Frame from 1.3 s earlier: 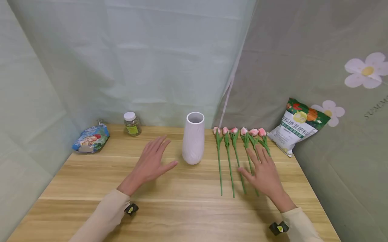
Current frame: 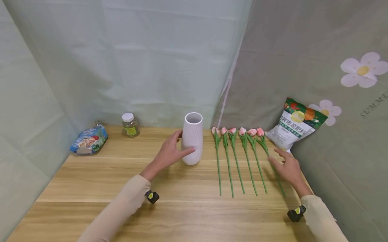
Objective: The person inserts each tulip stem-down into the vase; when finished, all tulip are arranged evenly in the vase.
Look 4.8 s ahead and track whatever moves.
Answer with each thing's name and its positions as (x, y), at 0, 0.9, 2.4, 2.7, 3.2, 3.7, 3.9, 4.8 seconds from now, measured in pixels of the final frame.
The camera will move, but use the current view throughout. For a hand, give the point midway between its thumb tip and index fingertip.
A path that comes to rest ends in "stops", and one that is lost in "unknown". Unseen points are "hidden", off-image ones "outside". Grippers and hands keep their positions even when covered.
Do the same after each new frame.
pink tulip with green stem: (269, 156) (269, 156) (275, 154) (278, 150) (274, 143) (268, 138) (268, 134) (269, 110)
right hand: (267, 153) (265, 156) (271, 155) (272, 151) (268, 143) (261, 139) (261, 137) (257, 112)

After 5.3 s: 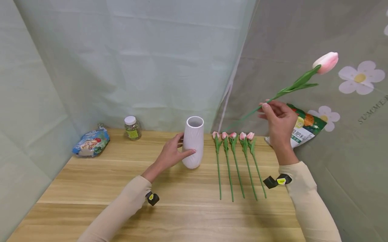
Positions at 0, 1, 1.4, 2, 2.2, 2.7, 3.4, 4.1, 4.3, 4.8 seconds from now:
pink tulip with green stem: (271, 100) (254, 87) (238, 93) (218, 104) (211, 108) (207, 115) (204, 118) (197, 124) (192, 125) (192, 125)
right hand: (258, 103) (240, 91) (225, 97) (207, 107) (202, 111) (198, 117) (197, 120) (196, 119) (197, 118) (211, 121)

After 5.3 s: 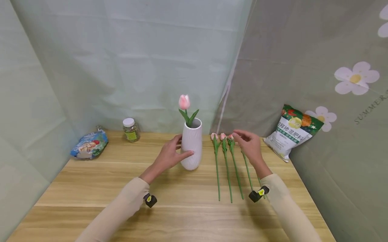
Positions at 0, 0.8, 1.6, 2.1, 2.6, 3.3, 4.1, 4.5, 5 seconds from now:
pink tulip with green stem: (251, 155) (251, 155) (251, 155) (251, 155) (251, 159) (256, 157) (264, 140) (260, 134) (259, 131)
right hand: (227, 133) (247, 147) (248, 157) (247, 159) (247, 160) (254, 157) (261, 139) (255, 134) (252, 129)

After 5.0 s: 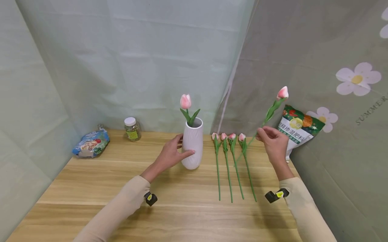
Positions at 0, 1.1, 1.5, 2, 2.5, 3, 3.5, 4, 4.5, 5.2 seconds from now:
pink tulip with green stem: (261, 130) (259, 96) (258, 90) (243, 88) (226, 99) (212, 109) (205, 116) (203, 118) (198, 125) (196, 126)
right hand: (253, 129) (247, 99) (246, 92) (231, 90) (214, 101) (203, 112) (196, 120) stops

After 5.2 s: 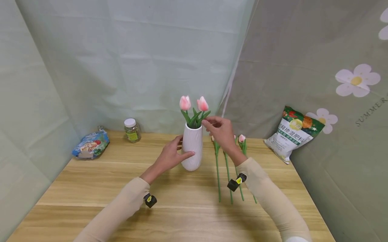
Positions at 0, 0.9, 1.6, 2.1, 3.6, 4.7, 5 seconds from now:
pink tulip with green stem: (244, 153) (244, 153) (244, 153) (244, 153) (245, 163) (250, 159) (253, 155)
right hand: (197, 121) (223, 136) (239, 151) (242, 158) (240, 163) (246, 159) (248, 154)

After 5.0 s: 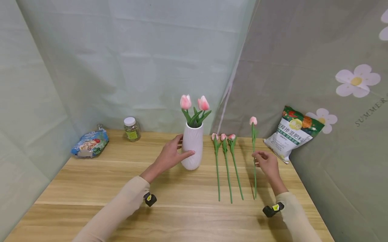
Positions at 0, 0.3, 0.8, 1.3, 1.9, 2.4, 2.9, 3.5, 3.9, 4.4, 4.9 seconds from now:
pink tulip with green stem: (254, 155) (255, 149) (253, 144) (250, 137) (249, 124) (253, 112) (259, 99) (255, 89) (246, 91) (230, 100) (214, 109)
right hand: (248, 153) (249, 148) (246, 142) (244, 136) (240, 126) (242, 116) (245, 104) (241, 94) (233, 94) (218, 105) (205, 113)

